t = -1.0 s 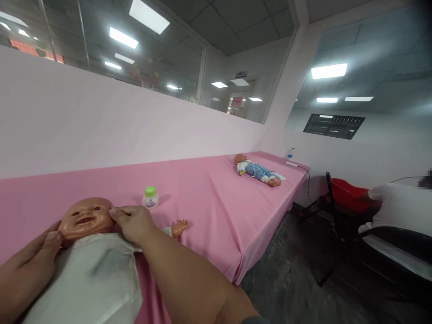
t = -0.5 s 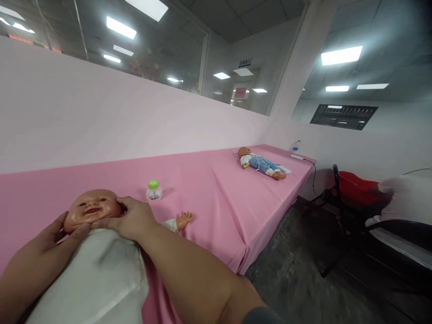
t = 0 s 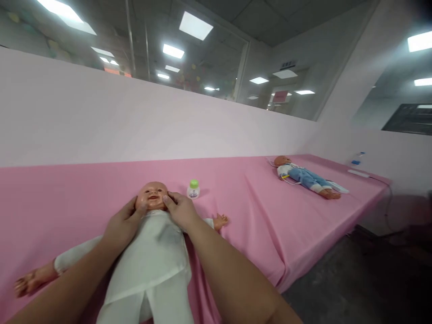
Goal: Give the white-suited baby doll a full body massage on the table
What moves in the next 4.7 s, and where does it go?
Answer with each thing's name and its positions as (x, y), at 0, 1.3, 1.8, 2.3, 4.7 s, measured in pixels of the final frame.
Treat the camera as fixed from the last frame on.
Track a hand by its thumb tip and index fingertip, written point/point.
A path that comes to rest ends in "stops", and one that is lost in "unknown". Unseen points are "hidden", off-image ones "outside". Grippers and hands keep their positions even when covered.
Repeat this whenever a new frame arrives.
right hand: (162, 198)/(164, 193) (212, 232)/(214, 228) (208, 213)/(208, 199) (193, 193)/(191, 180) outside/(23, 268)

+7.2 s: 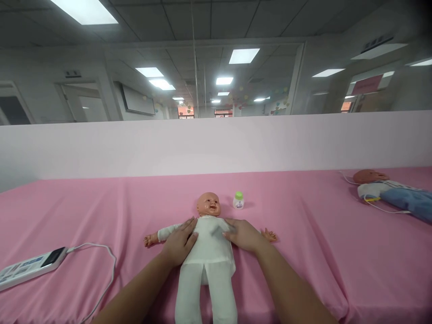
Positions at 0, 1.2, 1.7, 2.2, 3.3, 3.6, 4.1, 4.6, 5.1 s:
left hand: (198, 232)/(197, 219) (206, 285)/(215, 249) (210, 238)/(212, 220) (196, 229)/(197, 218) (200, 241)/(200, 222) (214, 306)/(225, 260) (199, 235)/(200, 218) (198, 233)/(201, 219) (152, 241)/(156, 232)
right hand: (224, 233)/(219, 223) (222, 230)/(220, 223) (221, 229)/(220, 221) (220, 231)/(217, 220) (219, 225)/(217, 217) (219, 224)/(218, 217) (220, 227)/(218, 217) (197, 269)/(197, 233) (254, 243)/(257, 234)

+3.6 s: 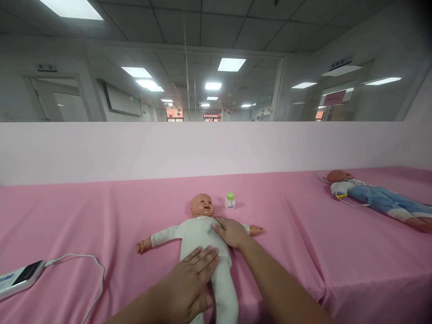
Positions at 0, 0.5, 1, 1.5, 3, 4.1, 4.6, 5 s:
white-suited baby doll: (204, 248) (203, 249) (201, 252) (206, 250) (198, 242) (197, 235) stops
left hand: (212, 304)/(222, 259) (194, 238)/(194, 221) (193, 235)/(195, 222) (145, 247)/(149, 238) (152, 206)/(147, 206) (152, 209)/(153, 212) (152, 209)/(153, 212) (153, 212)/(151, 216)
right hand: (213, 225)/(212, 219) (214, 229)/(212, 219) (194, 270)/(193, 236) (247, 242)/(249, 233) unknown

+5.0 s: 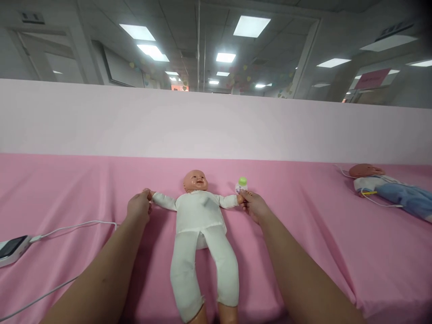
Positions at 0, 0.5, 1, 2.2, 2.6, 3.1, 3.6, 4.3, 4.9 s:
left hand: (150, 192)/(148, 196) (157, 191)/(156, 193) (151, 193)/(150, 194) (154, 195)/(153, 192) (155, 189)/(152, 191) (154, 193)/(154, 192) (157, 190)/(154, 193) (161, 192)/(154, 195) (156, 194)/(154, 193)
right hand: (239, 189)/(242, 196) (254, 188)/(256, 192) (244, 190)/(245, 193) (242, 193)/(240, 193) (241, 194)/(241, 196) (238, 191)/(237, 195) (236, 197)/(239, 199) (237, 199)/(238, 196) (237, 194)/(238, 194)

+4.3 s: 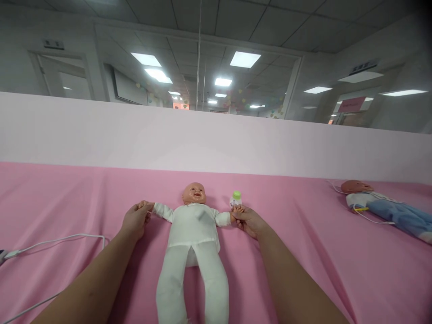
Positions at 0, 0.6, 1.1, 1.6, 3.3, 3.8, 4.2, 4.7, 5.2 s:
left hand: (155, 205)/(147, 208) (150, 207)/(148, 206) (155, 205)/(149, 209) (153, 208)/(149, 202) (145, 209)/(142, 210) (145, 211)/(135, 211) (144, 208)/(138, 205) (179, 216)/(182, 208) (176, 216)/(180, 209)
right hand: (232, 213)/(233, 211) (232, 208)/(233, 209) (229, 215)/(234, 215) (233, 209)/(233, 209) (232, 206)/(235, 211) (231, 209)/(233, 211) (229, 206)/(231, 208) (215, 217)/(214, 205) (214, 216)/(212, 210)

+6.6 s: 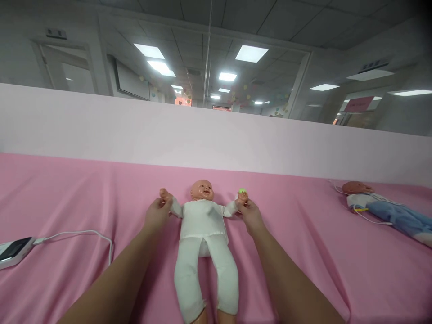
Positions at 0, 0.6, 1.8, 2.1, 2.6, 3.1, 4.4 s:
right hand: (235, 204)/(236, 199) (232, 206)/(231, 199) (233, 205)/(233, 199) (218, 224)/(208, 213) (237, 205)/(238, 202) (239, 205)/(238, 203) unknown

